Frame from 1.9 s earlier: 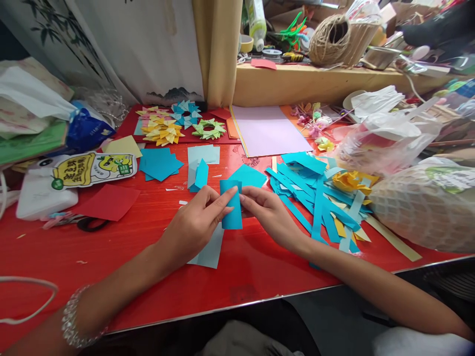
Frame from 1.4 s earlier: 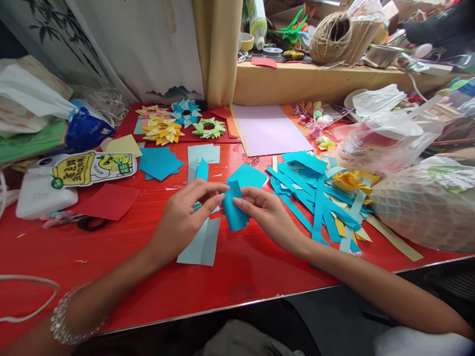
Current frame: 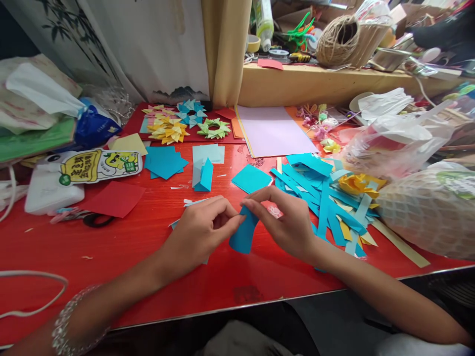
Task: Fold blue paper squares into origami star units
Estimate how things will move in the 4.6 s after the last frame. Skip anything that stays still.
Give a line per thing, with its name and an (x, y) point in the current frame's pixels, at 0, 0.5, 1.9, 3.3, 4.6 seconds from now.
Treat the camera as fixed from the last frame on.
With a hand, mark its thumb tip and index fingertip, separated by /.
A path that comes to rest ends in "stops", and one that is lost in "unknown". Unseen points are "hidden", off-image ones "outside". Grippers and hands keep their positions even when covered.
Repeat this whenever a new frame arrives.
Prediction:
blue paper square: (244, 230) (250, 211) (241, 225) stops
blue paper square: (252, 179) (252, 179) (249, 185) (230, 197) (233, 192)
left hand: (244, 214)/(231, 229) (255, 251)/(242, 263) (230, 201)/(232, 202) (220, 186)/(213, 191) (225, 211)/(243, 196)
right hand: (247, 202)/(249, 210) (249, 184)/(252, 195) (246, 192)/(249, 168) (246, 193)/(245, 191) (254, 182)/(246, 186)

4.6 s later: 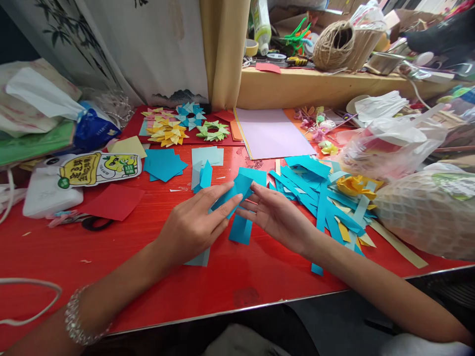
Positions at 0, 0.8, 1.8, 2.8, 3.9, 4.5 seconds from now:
blue paper square: (232, 195) (235, 215) (234, 213) (232, 216) (232, 220) (233, 225)
left hand: (224, 214)/(242, 199) (236, 210)/(233, 203) (235, 205)/(232, 202) (234, 203)/(228, 205) (231, 199)/(225, 208) (234, 209)/(227, 220)
right hand: (253, 185)/(245, 188) (242, 200)/(237, 188) (240, 207)/(239, 219) (239, 206)/(243, 217) (236, 207)/(239, 218) (238, 211)/(238, 207)

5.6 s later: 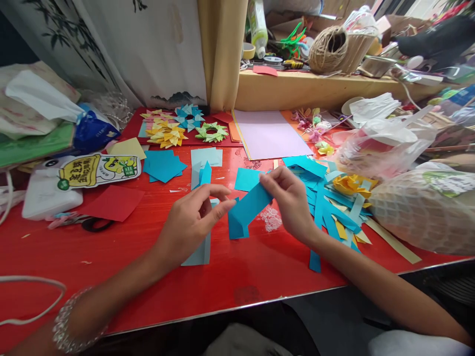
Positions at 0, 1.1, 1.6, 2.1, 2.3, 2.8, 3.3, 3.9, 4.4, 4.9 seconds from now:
blue paper square: (250, 204) (218, 202) (220, 190) stops
blue paper square: (248, 179) (241, 179) (236, 191) (235, 193) (232, 192) (233, 196) (233, 198) (232, 198) (228, 214) (224, 231)
left hand: (232, 203)/(230, 201) (214, 188)/(216, 183) (214, 201)/(226, 195) (231, 204)/(227, 206) (223, 194)/(218, 192) (226, 198)/(224, 189) (227, 198)/(223, 187) (227, 199)/(224, 188) (230, 204)/(231, 203) (236, 208)/(233, 216)
right hand: (263, 176)/(270, 188) (259, 184)/(249, 179) (266, 174)/(243, 171) (250, 188)/(245, 189) (254, 186)/(240, 187) (245, 197)/(250, 201) (244, 196)/(248, 203) (243, 196)/(245, 202) (238, 206)/(237, 209) (237, 215)/(238, 220)

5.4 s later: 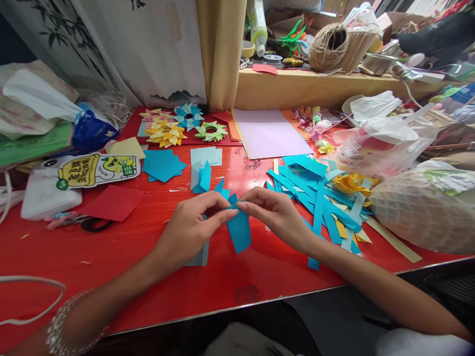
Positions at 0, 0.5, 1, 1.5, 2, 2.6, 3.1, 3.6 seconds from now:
blue paper square: (239, 227) (234, 239) (215, 207) (224, 211) (235, 213) (237, 214) (240, 212) (238, 223)
left hand: (236, 210)/(230, 218) (234, 207)/(228, 217) (209, 178)/(203, 189) (226, 198)/(218, 206) (237, 212)/(228, 197) (238, 217)/(243, 196) (226, 210)/(227, 187) (223, 211)/(233, 208)
right hand: (239, 207)/(239, 209) (233, 221)/(235, 227) (237, 225)/(256, 237) (222, 251)/(223, 200) (231, 228)/(227, 199) (242, 215)/(228, 200) (253, 207)/(245, 198) (242, 199)/(236, 205)

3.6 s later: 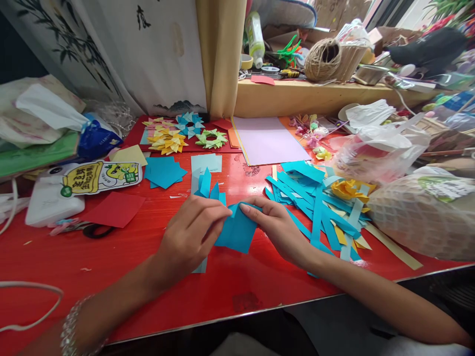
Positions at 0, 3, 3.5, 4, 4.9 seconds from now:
blue paper square: (230, 234) (230, 234) (230, 234) (229, 222) (227, 208)
blue paper square: (237, 229) (252, 221) (253, 220) (254, 210) (243, 183)
pale blue creased paper: (201, 267) (201, 267) (201, 267) (201, 267) (194, 245)
right hand: (240, 206)/(235, 211) (245, 200)/(237, 201) (243, 197)/(244, 202) (247, 191)/(244, 197) (238, 167)/(235, 171)

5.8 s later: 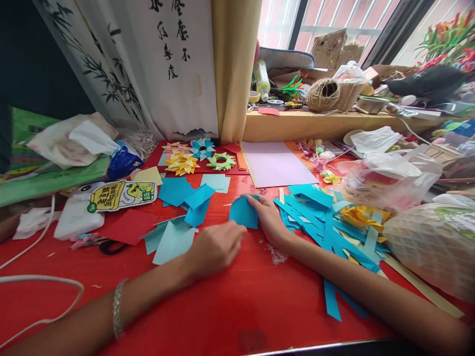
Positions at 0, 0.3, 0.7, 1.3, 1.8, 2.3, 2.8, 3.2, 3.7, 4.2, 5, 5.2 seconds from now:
blue paper square: (244, 213) (240, 224) (235, 228) (239, 231) (239, 229) (240, 231) (240, 232) (232, 227) (232, 230) (236, 221) (230, 227) (230, 229)
left hand: (239, 238)/(246, 235) (228, 213)/(225, 210) (224, 224)/(231, 219) (231, 226)/(236, 222) (233, 223)/(231, 223) (234, 224)/(233, 227) (234, 223)/(231, 229) (229, 217)/(226, 221) (226, 215)/(224, 225) (229, 216)/(227, 223) (225, 212)/(229, 211) (224, 213)/(228, 207)
right hand: (247, 196)/(241, 196) (242, 204)/(234, 205) (239, 208)/(230, 215) (235, 212)/(231, 217) (234, 213)/(232, 219) (233, 215)/(234, 221) (233, 215)/(235, 221) (230, 223)/(227, 226) (228, 227)/(230, 231) (232, 218)/(234, 223) (238, 214)/(229, 205) (238, 216)/(227, 209)

